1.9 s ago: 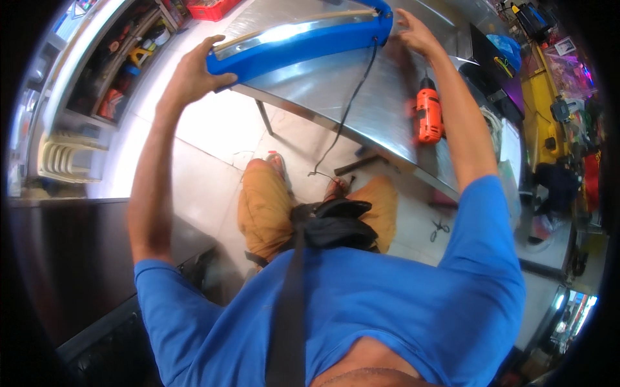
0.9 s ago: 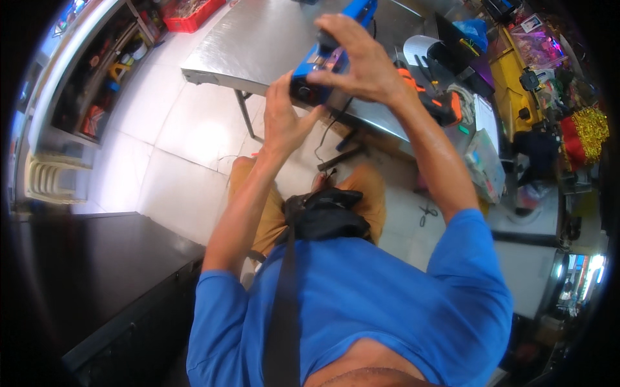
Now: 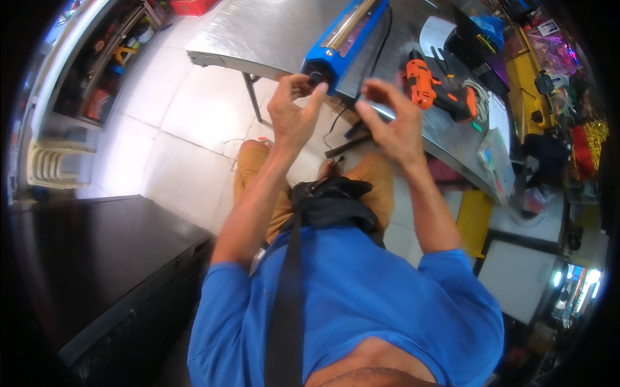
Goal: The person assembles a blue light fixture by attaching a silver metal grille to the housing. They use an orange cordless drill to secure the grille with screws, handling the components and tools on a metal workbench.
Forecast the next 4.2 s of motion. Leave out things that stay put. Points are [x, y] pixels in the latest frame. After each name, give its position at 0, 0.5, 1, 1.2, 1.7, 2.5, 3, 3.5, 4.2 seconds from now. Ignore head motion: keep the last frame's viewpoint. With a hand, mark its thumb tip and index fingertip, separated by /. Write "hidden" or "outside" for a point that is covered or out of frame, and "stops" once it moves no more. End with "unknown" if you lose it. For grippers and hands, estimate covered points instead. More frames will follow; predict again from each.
blue heat sealer with metal strip: [346, 41] [358, 27] [358, 27] [358, 27] [357, 11] hidden [359, 18] outside outside
black power cord: [344, 111] [335, 119] [372, 143] [295, 107] [478, 76] outside [524, 44] outside [418, 3]
left hand: [321, 88]/[306, 79] [318, 110]/[314, 106] [328, 191]/[336, 193] [268, 175]/[300, 174] [387, 169]/[387, 143] unknown
right hand: [360, 107]/[368, 85] [327, 136]/[323, 125] [350, 141]/[333, 112] [330, 147]/[333, 107] [304, 91]/[303, 63] [273, 37]/[271, 71] unknown

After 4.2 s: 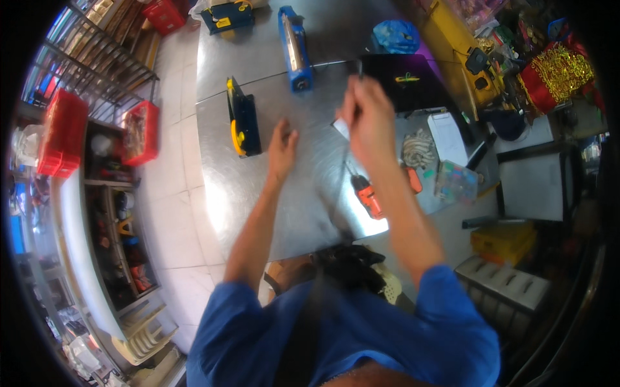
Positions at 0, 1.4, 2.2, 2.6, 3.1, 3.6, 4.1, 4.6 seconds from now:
black power cord: [343, 174] [319, 95] stops
orange cordless drill: [373, 193] [384, 195] [339, 172] stops
small green piece: [426, 174] hidden [444, 212] [453, 194] [453, 194] hidden hidden hidden
left hand: [298, 136]/[283, 121] [373, 214]/[379, 190] [437, 190]/[451, 173] [438, 180]/[440, 161] [404, 177]/[400, 176] [436, 194]/[437, 189] [443, 199]/[457, 170] [428, 201]/[452, 173]
right hand: [360, 82]/[351, 85] [423, 183]/[420, 172] [451, 211]/[450, 210] [473, 191]/[468, 192] [477, 170]/[473, 173] [473, 185]/[467, 189] [459, 199]/[466, 177] [449, 207]/[458, 173]

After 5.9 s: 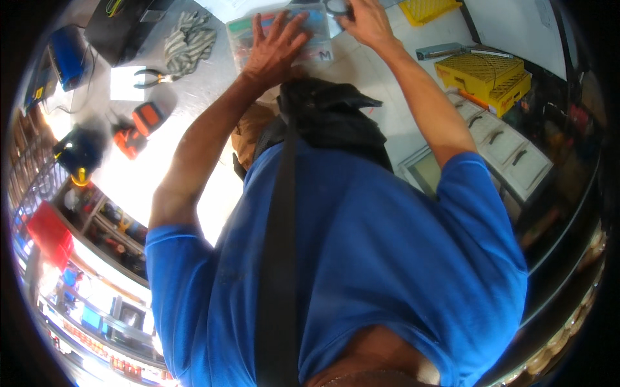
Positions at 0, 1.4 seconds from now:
black coiled ring: [338, 6] [350, 16]
left hand: [299, 68]/[307, 34] [322, 57]/[322, 1]
right hand: [343, 18]/outside [342, 18]/[357, 1]

